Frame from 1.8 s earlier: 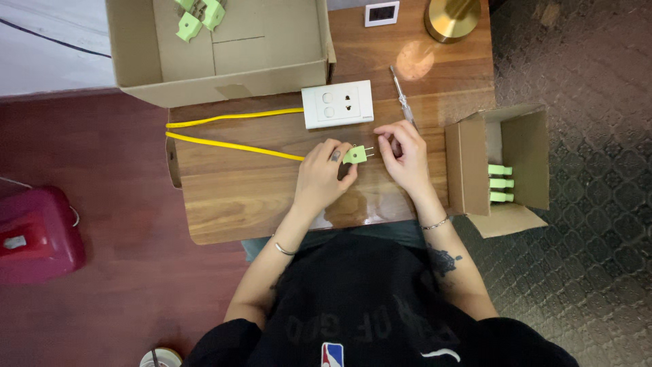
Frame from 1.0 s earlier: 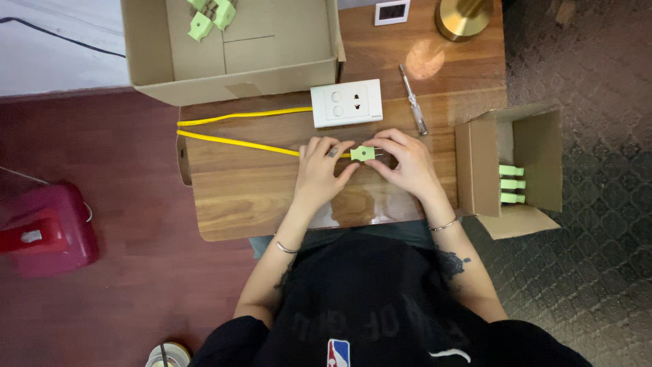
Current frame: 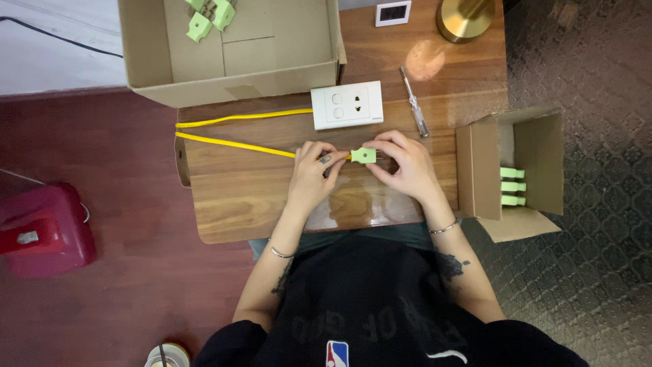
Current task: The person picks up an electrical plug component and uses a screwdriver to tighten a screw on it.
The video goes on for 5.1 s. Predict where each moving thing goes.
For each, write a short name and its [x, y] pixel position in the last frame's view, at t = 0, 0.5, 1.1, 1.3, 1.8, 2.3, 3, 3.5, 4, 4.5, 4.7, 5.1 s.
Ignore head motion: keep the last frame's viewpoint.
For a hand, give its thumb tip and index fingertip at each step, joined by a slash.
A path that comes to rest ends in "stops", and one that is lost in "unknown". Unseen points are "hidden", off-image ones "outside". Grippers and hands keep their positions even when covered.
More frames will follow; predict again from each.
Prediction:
green plug cover half: [364, 155] [375, 137] [371, 141] [371, 141] [372, 133] stops
right hand: [367, 165]/[366, 147] [384, 144]/[377, 130] [382, 145]/[371, 139] [382, 145]/[371, 141] [382, 145]/[374, 135] [385, 145]/[376, 142] [380, 157]/[379, 155] [388, 149]/[387, 148] [388, 149]/[387, 145] [377, 166]/[380, 162] stops

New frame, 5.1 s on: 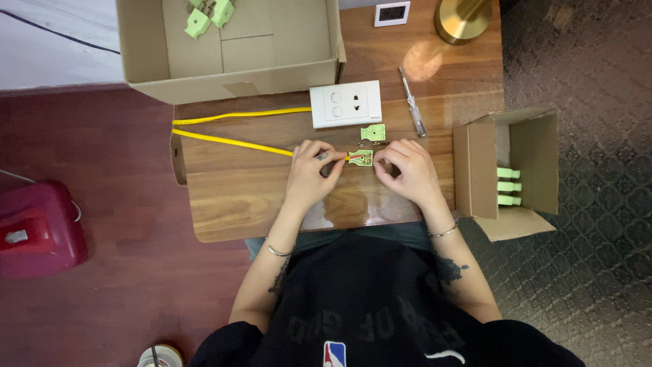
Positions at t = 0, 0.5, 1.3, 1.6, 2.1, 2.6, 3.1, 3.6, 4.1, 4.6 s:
left hand: [342, 164]/[345, 159] [343, 163]/[345, 159] [341, 163]/[345, 160] [332, 164]/[341, 162] [326, 156]/[333, 153] [334, 143]/[342, 143] [334, 139]/[341, 138] [341, 149]/[344, 143] [360, 170]/[359, 151] [358, 170]/[357, 152]
right hand: [376, 164]/[377, 163] [383, 155]/[386, 154] [372, 166]/[373, 151] [370, 165]/[372, 152] [370, 165]/[371, 151] [370, 166]/[370, 153] [371, 166]/[371, 152] [370, 165]/[370, 152] [384, 155]/[382, 152] [384, 154]/[385, 153]

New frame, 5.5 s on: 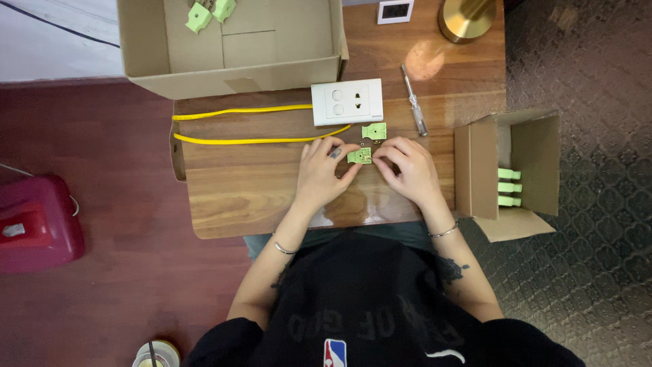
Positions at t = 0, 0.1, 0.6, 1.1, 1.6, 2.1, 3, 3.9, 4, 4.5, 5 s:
right hand: [376, 159]/[376, 157] [376, 161]/[375, 158] [377, 159]/[373, 160] [383, 150]/[380, 147] [386, 146]/[385, 144] [386, 146]/[385, 144] [376, 152]/[376, 151] [369, 158]/[370, 152] [369, 158]/[370, 152] [385, 143]/[385, 138] [386, 142]/[383, 134]

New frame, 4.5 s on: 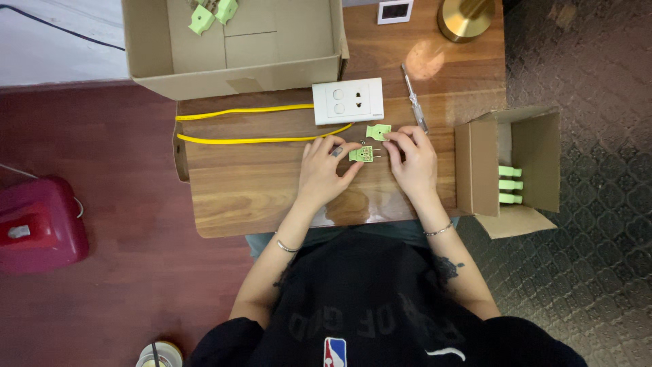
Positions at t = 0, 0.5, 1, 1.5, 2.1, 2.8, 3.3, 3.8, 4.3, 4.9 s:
green plug cover half: [379, 131] [378, 132] [386, 133] [385, 132] [384, 133] [365, 153] [365, 155] [364, 158] [365, 158] hidden
right hand: [385, 141]/[385, 137] [386, 141]/[384, 132] [392, 140]/[390, 126] [392, 138]/[392, 124] [384, 142]/[391, 125] [369, 163]/[369, 147] [367, 162]/[367, 146] [367, 165]/[367, 150] [373, 160]/[372, 152] [367, 164]/[370, 147]

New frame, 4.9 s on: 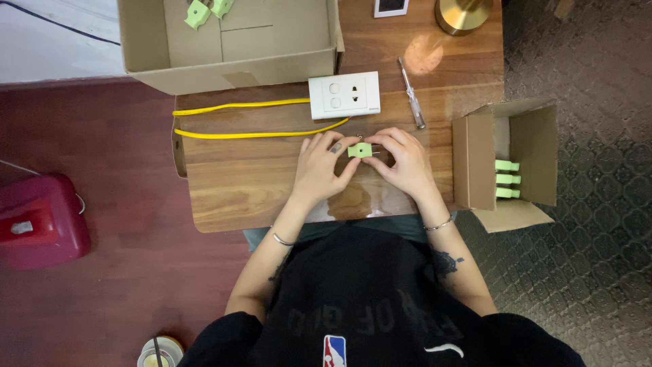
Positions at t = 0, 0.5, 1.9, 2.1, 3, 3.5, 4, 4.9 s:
left hand: [358, 162]/[357, 143] [356, 160]/[351, 144] [347, 147]/[346, 144] [356, 149]/[355, 147] [359, 155]/[360, 146] stops

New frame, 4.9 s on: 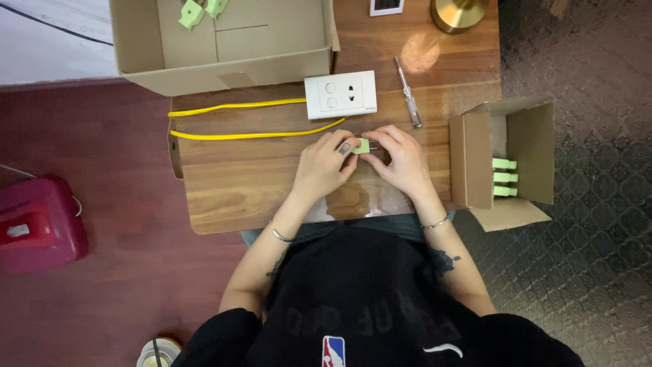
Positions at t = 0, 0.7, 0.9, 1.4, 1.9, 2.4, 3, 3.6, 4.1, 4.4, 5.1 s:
green plug cover half: hidden [362, 149] [353, 135] [347, 125] [348, 126] [351, 131] stops
green plug base half: [362, 146] [361, 148] [353, 136] [347, 126] [348, 127] stops
clear-handled screwdriver: [407, 92] [407, 92] [407, 92] [407, 92] [407, 92] [407, 92] [407, 92] [407, 92] [406, 93] [416, 106] [382, 147]
left hand: [355, 160]/[354, 148] [351, 160]/[355, 149] [351, 148]/[349, 133] [348, 134]/[346, 125] [349, 136]/[347, 128] [355, 141]/[352, 133] stops
right hand: [362, 155]/[363, 136] [370, 148]/[367, 136] [377, 140]/[374, 128] [358, 137]/[357, 134] [361, 130]/[361, 131] [358, 132]/[356, 134] [356, 131]/[354, 133] [391, 115]/[391, 109] [408, 112]/[418, 110] [419, 116]/[426, 113] [393, 159]/[392, 152]

